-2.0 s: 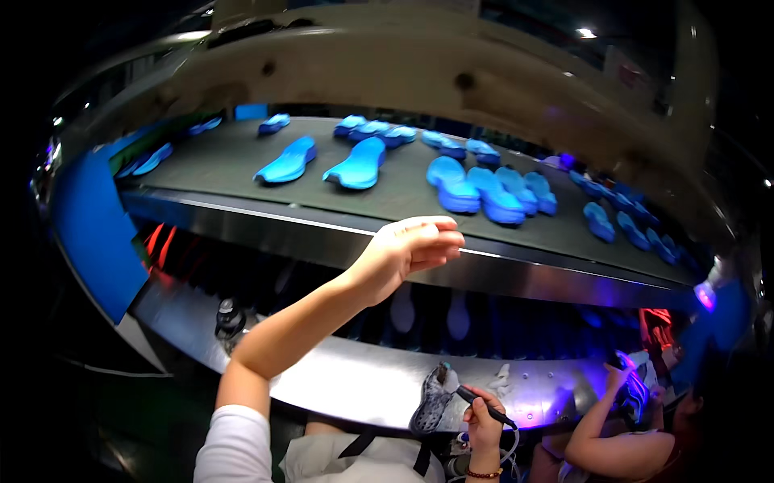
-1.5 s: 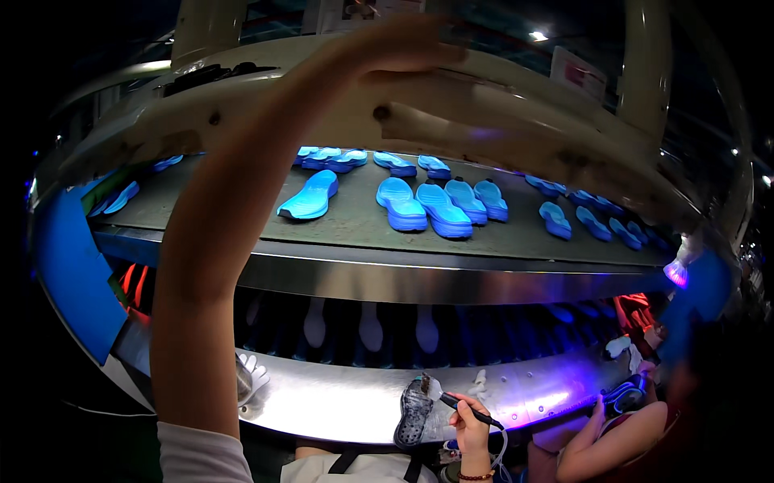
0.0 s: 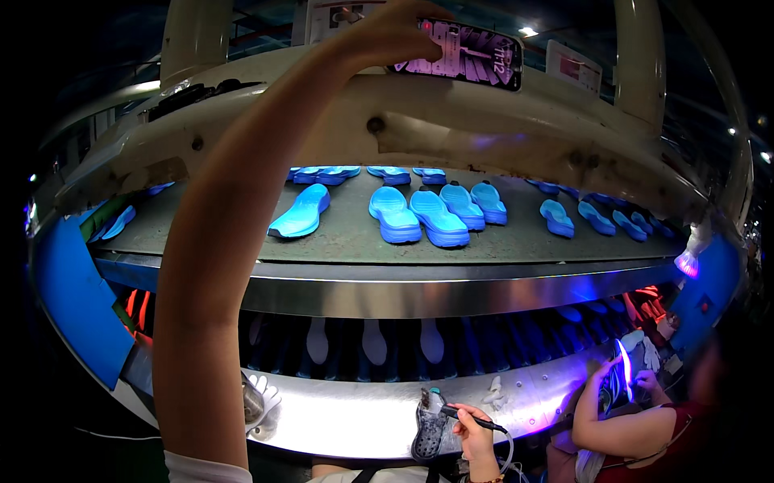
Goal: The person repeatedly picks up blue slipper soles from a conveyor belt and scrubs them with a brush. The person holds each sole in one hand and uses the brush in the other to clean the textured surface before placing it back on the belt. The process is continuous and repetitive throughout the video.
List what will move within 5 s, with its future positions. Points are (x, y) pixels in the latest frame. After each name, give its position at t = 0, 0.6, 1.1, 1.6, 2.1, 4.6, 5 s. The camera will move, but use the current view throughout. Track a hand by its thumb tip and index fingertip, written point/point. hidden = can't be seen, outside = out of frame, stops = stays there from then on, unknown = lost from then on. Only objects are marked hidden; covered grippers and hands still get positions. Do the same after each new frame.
black-handled brush with hose: (461, 414) (462, 414) (465, 412) (462, 413) (463, 412) (475, 408) (478, 407)
smartphone with purple screen: (457, 54) (469, 55) (474, 56) (482, 56) (488, 57) (516, 61) (521, 63)
left hand: (439, 52)/(448, 20) (445, 46)/(460, 25) (443, 51)/(465, 29) (457, 66)/(464, 15) (469, 73)/(469, 16) (502, 44)/(502, 27) (508, 46)/(509, 28)
right hand: (460, 411)/(455, 406) (461, 411)/(456, 405) (463, 409)/(456, 404) (460, 408)/(454, 404) (461, 408)/(456, 403) (474, 405)/(468, 401) (477, 404)/(471, 400)

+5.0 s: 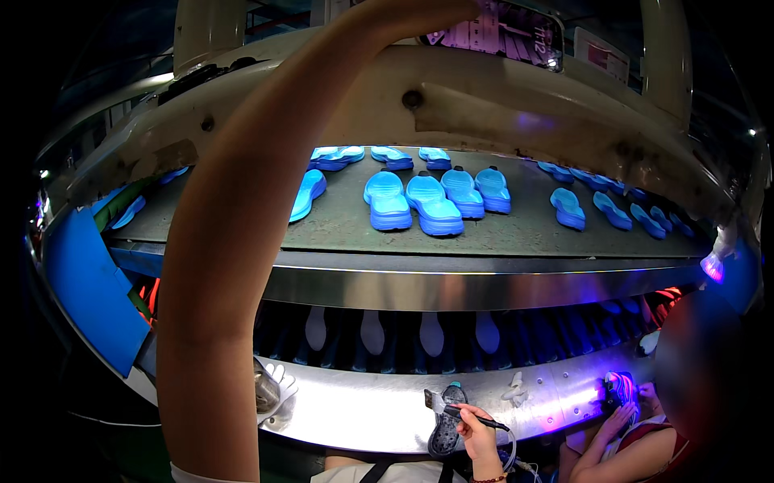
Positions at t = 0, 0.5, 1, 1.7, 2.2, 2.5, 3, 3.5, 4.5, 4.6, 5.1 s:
black-handled brush with hose: (464, 414) (469, 414) (469, 414) (475, 413) (479, 412) (480, 413) (483, 413) (497, 413) (491, 421) (491, 418) (507, 413)
smartphone with purple screen: (496, 31) (504, 32) (508, 35) (517, 35) (528, 41) (531, 42) (535, 47) hidden hidden hidden hidden
blue slipper sole: (387, 200) (387, 200) (387, 200) (387, 200) (387, 200) (387, 200) (387, 200) (387, 200) (406, 192) (429, 199) (403, 289)
left hand: (474, 12)/outside (483, 13)/outside (486, 13)/(492, 1) (488, 2)/outside (510, 53)/outside (513, 53)/outside (518, 52)/(496, 5) unknown
right hand: (463, 411)/(458, 406) (467, 410)/(461, 405) (469, 411)/(464, 406) (474, 411)/(468, 406) (476, 411)/(471, 406) (478, 411)/(471, 406) (482, 410)/(476, 406) (503, 410)/(498, 406) (490, 418)/(484, 415) (489, 415)/(483, 412) (501, 414)/(501, 404)

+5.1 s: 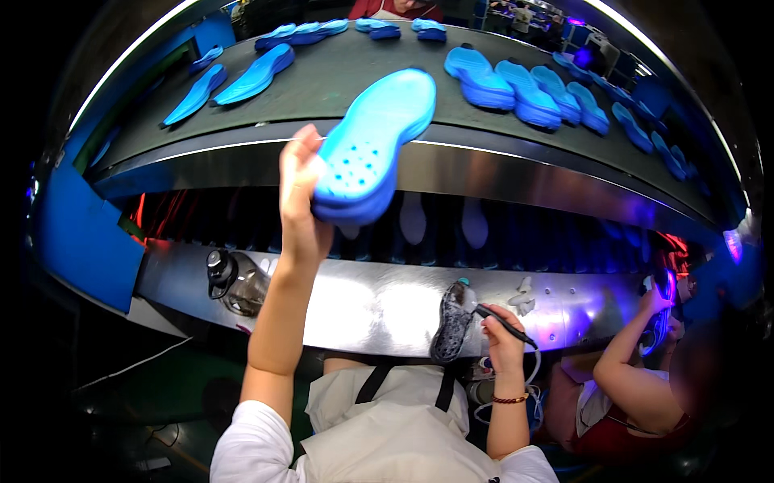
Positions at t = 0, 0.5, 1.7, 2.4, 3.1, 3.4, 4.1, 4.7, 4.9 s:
black-handled brush with hose: (496, 319) (457, 319) (421, 322) (432, 367) (437, 345) (430, 365) (471, 378) (465, 366) (444, 333)
blue slipper sole: (373, 145) (382, 327) (398, 329) (351, 292) (337, 276) (388, 267) (409, 350) (383, 331) (366, 307)
left hand: (325, 165)/(338, 145) (347, 311)/(398, 310) (348, 298)/(408, 295) (295, 292)/(371, 271) (277, 277)/(356, 251) (332, 308)/(386, 287) (385, 332)/(411, 339) (324, 302)/(362, 308) (327, 284)/(373, 273)
right hand: (489, 319)/(490, 306) (460, 324)/(455, 307) (413, 327)/(406, 315) (424, 370)/(416, 358) (439, 362)/(432, 348) (427, 373)/(420, 359) (457, 385)/(442, 379) (458, 376)/(447, 363) (438, 342)/(430, 327)

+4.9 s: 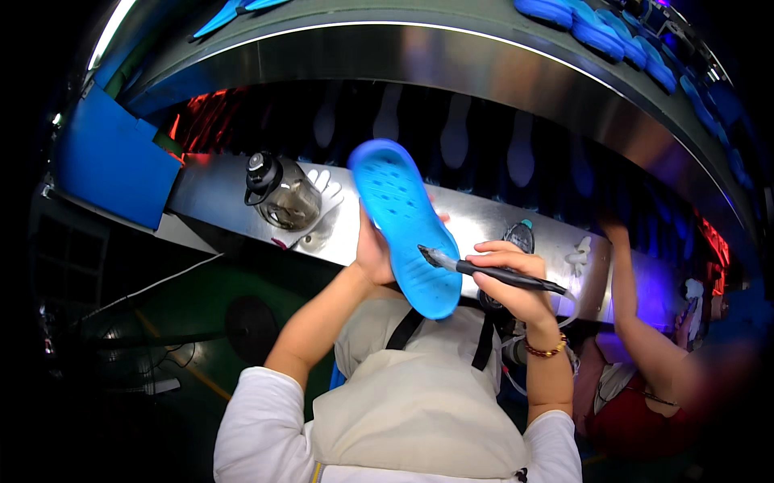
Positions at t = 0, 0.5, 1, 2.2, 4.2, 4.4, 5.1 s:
black-handled brush with hose: (490, 272) (467, 340) (476, 301) (485, 292) (548, 271) stops
blue slipper sole: (406, 229) (408, 239) (399, 222) (456, 169) outside stops
left hand: (366, 198)/(418, 194) (364, 205)/(425, 205) (343, 189)/(413, 178) (387, 187)/(444, 184) (335, 3)/outside (425, 135)/(607, 190) unknown
right hand: (481, 280)/(476, 262) (457, 326)/(451, 316) (473, 306)/(469, 290) (476, 302)/(470, 286) (557, 270)/(551, 257) (556, 269)/(549, 259) (551, 268)/(544, 260)

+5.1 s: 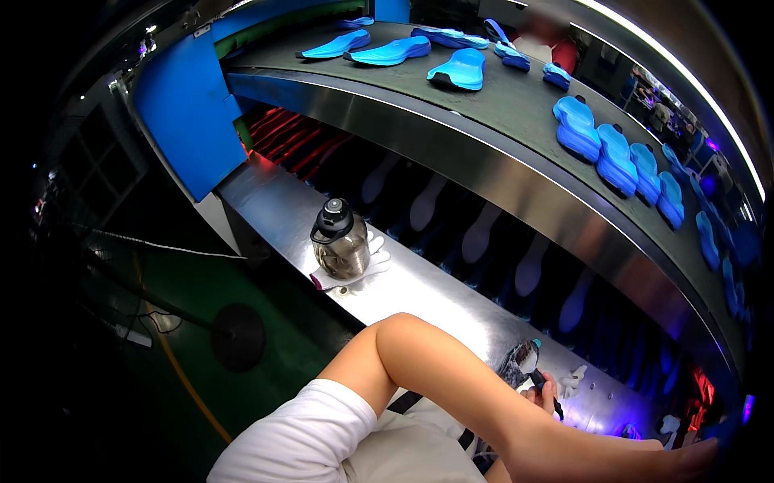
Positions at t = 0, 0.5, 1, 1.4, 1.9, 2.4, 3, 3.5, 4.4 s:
black-handled brush with hose: (539, 382) (540, 372) (540, 379) (545, 397) (535, 391) (547, 394) (529, 363) (491, 367) (523, 395)
blue slipper sole: (577, 128) (577, 128) (577, 128) (577, 128) (585, 130) (579, 192) (477, 360) (475, 338) (480, 334)
right hand: (546, 384)/(543, 376) (551, 385)/(547, 378) (545, 379)/(540, 373) (542, 384)/(540, 376) (540, 391)/(538, 383) (542, 390)/(547, 378) (529, 367)/(528, 356) (485, 367)/(492, 358) (510, 396)/(512, 379)

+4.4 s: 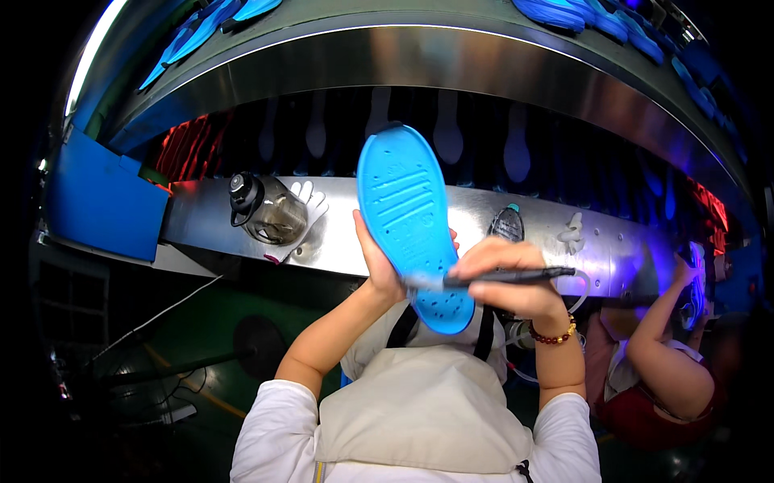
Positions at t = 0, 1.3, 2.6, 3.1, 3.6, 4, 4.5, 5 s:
black-handled brush with hose: (486, 278) (480, 310) (505, 307) (452, 314) (481, 291) (481, 282) (463, 314) (465, 341)
blue slipper sole: (411, 227) (465, 203) (411, 251) (407, 236) (389, 233) (391, 197) (423, 171) (441, 184)
left hand: (351, 210)/(436, 204) (389, 226)/(438, 212) (350, 217)/(392, 214) (355, 208)/(425, 205) (329, 197)/(405, 182) (319, 184)/(405, 167) (364, 204)/(417, 185) (374, 189)/(433, 186)
right hand: (471, 284)/(461, 264) (470, 321)/(460, 302) (491, 318)/(483, 301) (446, 310)/(441, 301) (463, 299)/(456, 282) (475, 295)/(468, 278) (452, 318)/(446, 299) (451, 342)/(440, 332)

